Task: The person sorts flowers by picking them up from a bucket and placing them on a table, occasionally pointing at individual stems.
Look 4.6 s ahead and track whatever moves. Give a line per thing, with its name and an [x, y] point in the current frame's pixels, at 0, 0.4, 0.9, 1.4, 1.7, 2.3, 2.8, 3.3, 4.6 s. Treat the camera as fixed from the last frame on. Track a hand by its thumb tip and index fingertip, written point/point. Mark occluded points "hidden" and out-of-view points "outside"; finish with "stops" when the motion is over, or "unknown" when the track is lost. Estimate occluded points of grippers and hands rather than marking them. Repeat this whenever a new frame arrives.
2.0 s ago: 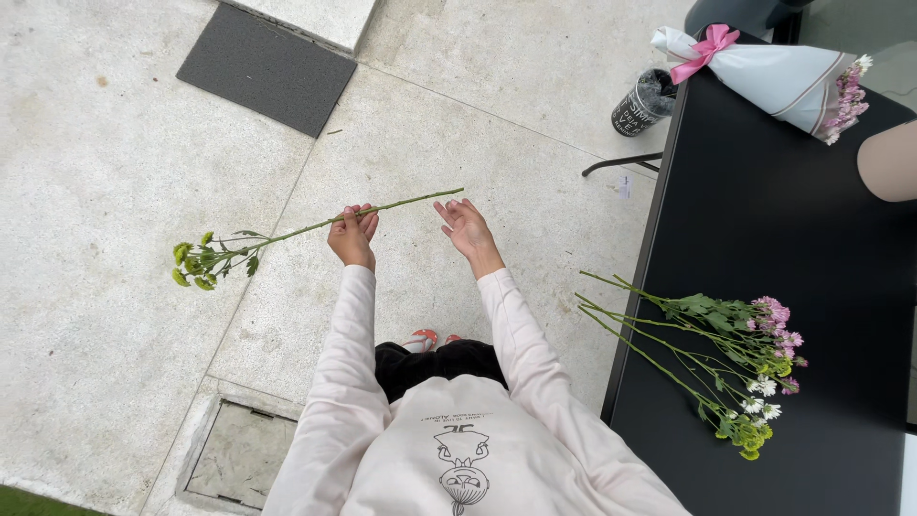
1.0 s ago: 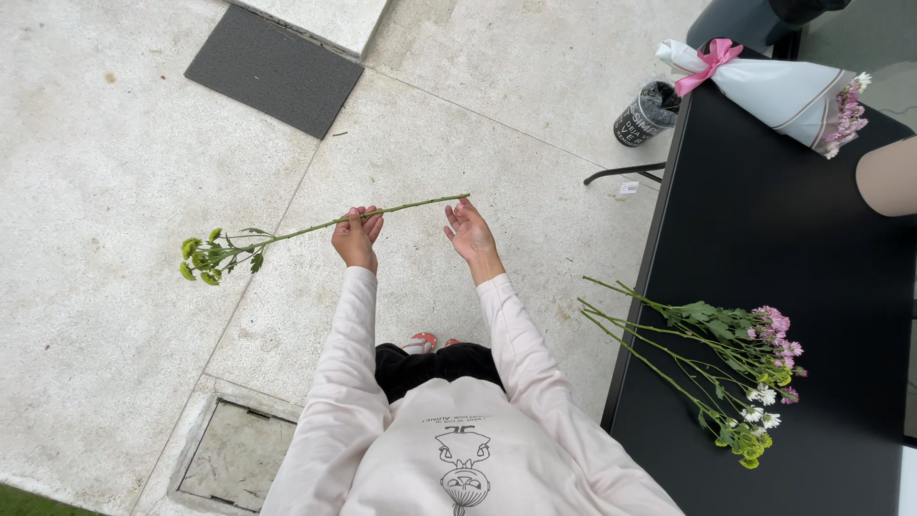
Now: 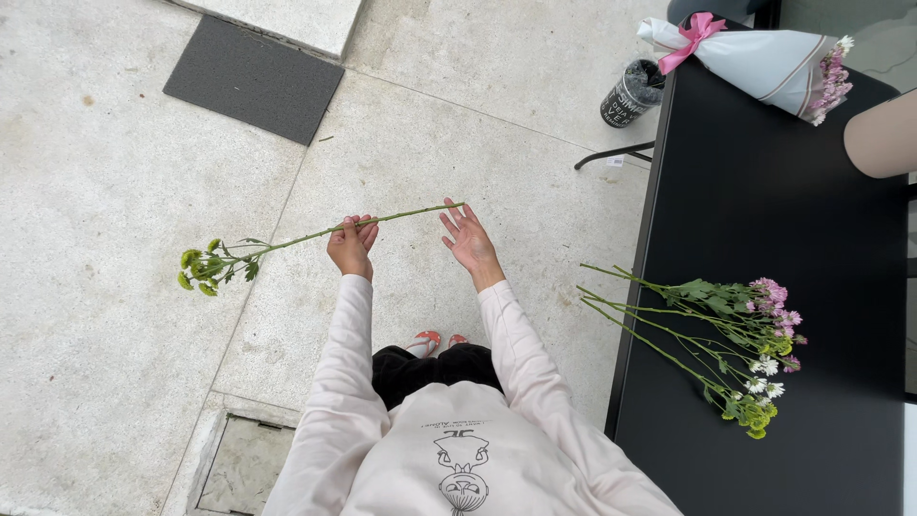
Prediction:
green chrysanthemum stem: [308, 236] [393, 133] [697, 310] [667, 326] [665, 322] [710, 337] stops
left hand: [346, 217]/[356, 217] [449, 175]/[454, 182] [650, 303]/[646, 302] [650, 323]/[645, 325] [646, 314]/[644, 314] [675, 372]/[676, 375] [641, 475]/[636, 475] outside outside
right hand: [456, 214]/[463, 203] [533, 253]/[538, 240] [656, 313]/[668, 305] [668, 332]/[667, 330] [663, 324]/[658, 324] [667, 387]/[663, 380] outside outside outside

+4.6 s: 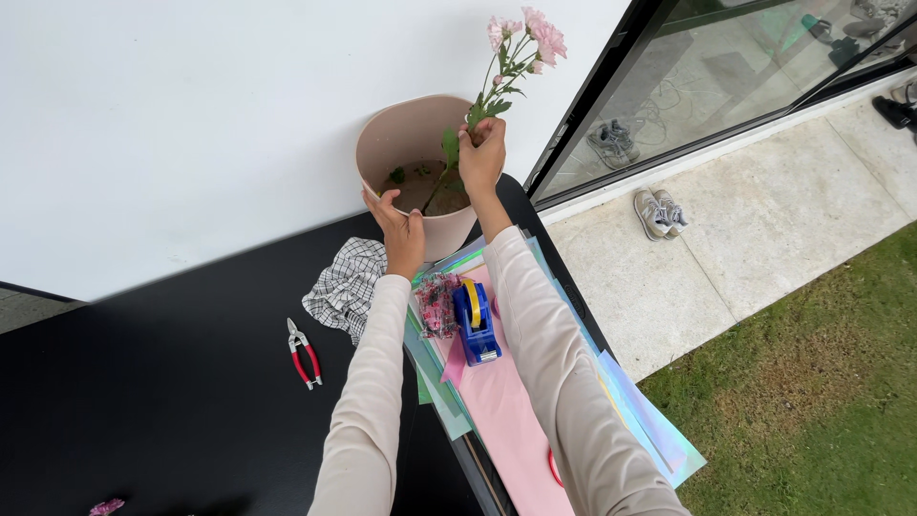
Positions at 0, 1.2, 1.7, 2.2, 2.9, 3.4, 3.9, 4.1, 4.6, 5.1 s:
pale pink chrysanthemum stem: [470, 126] [453, 170] [388, 188] [334, 211] outside outside outside outside outside outside
left hand: [415, 210]/[400, 192] [407, 212]/[375, 181] [404, 220]/[366, 197] [405, 252]/[348, 228] [244, 404]/[215, 376] outside outside outside outside outside
right hand: [465, 132]/[477, 126] [436, 176]/[433, 154] [408, 198]/[381, 195] [350, 223]/[317, 206] outside outside outside outside outside outside

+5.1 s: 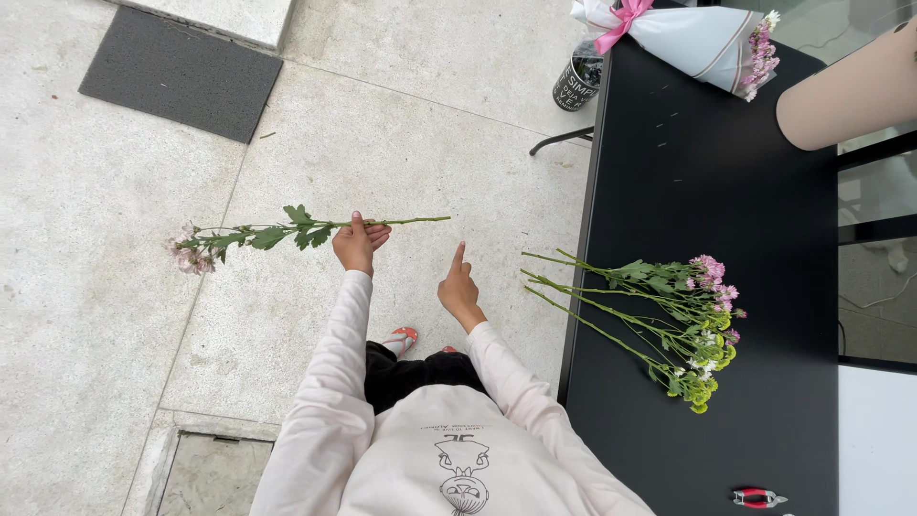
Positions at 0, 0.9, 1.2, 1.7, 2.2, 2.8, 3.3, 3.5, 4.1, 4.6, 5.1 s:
pale pink chrysanthemum stem: [305, 226] [295, 190] [289, 198] [297, 211] [282, 219] [293, 222] [308, 214] [292, 204] [293, 204] [297, 201] [300, 195]
left hand: [354, 212]/[374, 221] [372, 211]/[379, 202] [371, 207]/[373, 203] [360, 207]/[361, 206] [358, 217]/[361, 216] [355, 214]/[359, 213] [358, 210]/[363, 208] [358, 206]/[364, 205] [362, 212]/[366, 211] [371, 207]/[376, 206] [369, 198]/[374, 199]
right hand: [449, 283]/[463, 244] [436, 242]/[434, 239] [452, 261]/[443, 227] [437, 288]/[453, 250] [435, 265]/[443, 224] [420, 302]/[434, 255] [432, 282]/[451, 243] [434, 270]/[450, 229] [441, 282]/[451, 241] [448, 272]/[451, 232] [438, 288]/[457, 254]

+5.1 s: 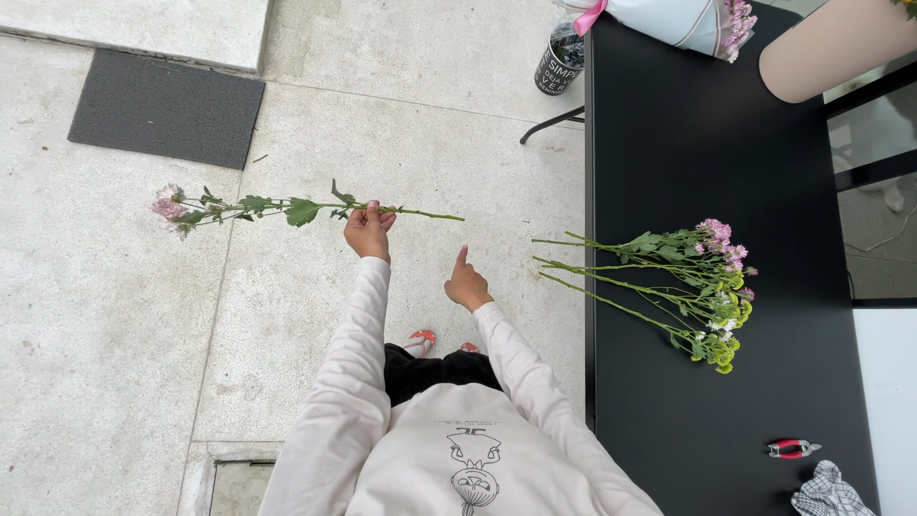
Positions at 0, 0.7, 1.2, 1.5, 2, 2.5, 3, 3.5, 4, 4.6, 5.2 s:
pale pink chrysanthemum stem: [304, 208] [315, 202] [456, 145] [606, 191] [649, 247] [493, 193] [373, 165] [327, 150] [408, 122] [617, 325] [620, 352]
left hand: [371, 202]/[377, 202] [386, 203]/[391, 202] [507, 214]/[510, 216] [593, 272]/[598, 270] [639, 329]/[638, 324] [544, 232]/[542, 232] [431, 188]/[428, 188] [392, 173]/[390, 173] [440, 203]/[439, 202] [562, 322]/[561, 317] [588, 334]/[590, 331]
right hand: [450, 282]/[464, 246] [455, 293]/[473, 276] [544, 287]/[547, 276] [581, 312]/[586, 298] [617, 354]/[621, 343] [579, 309]/[586, 304] [487, 244]/[499, 249] [458, 229]/[466, 216] [478, 278]/[488, 271] [581, 321]/[585, 320] [602, 340]/[604, 344]

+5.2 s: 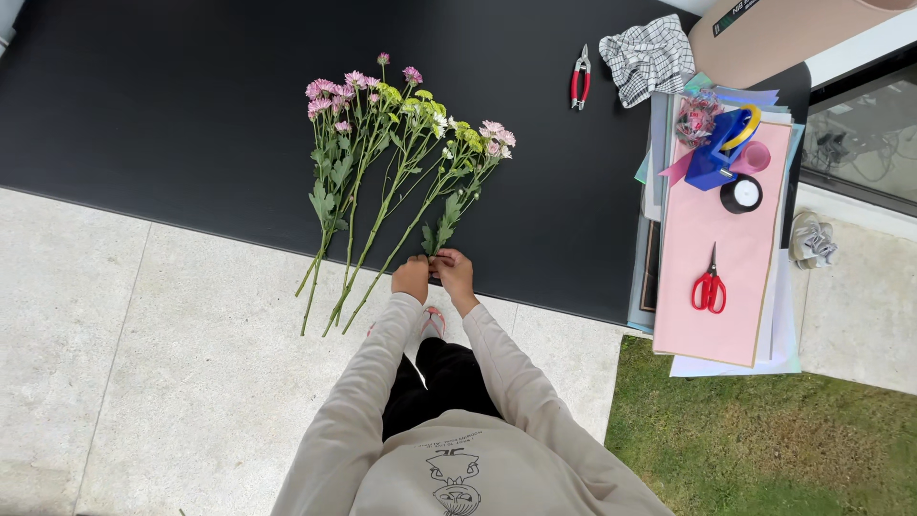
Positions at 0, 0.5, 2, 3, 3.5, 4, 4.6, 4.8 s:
pale pink chrysanthemum stem: [449, 222] [461, 221] [438, 220] [438, 220] [438, 220] [442, 221] [493, 208] [516, 196]
green chrysanthemum stem: [415, 222] [413, 224] [418, 217] [418, 217] [418, 217] [418, 217] [449, 209] [463, 218]
left hand: [422, 271]/[419, 266] [390, 268]/[384, 257] [391, 242]/[395, 235] [430, 267]/[443, 266] [433, 268]/[433, 260] [428, 249]/[421, 238] [450, 247]/[457, 234] [478, 234]/[485, 221]
right hand: [431, 253]/[436, 246] [446, 251]/[456, 241] [451, 266]/[458, 254] [579, 291]/[573, 302] [566, 248]/[560, 245] [561, 225]/[552, 222] [557, 214]/[548, 205] [546, 209]/[539, 183]

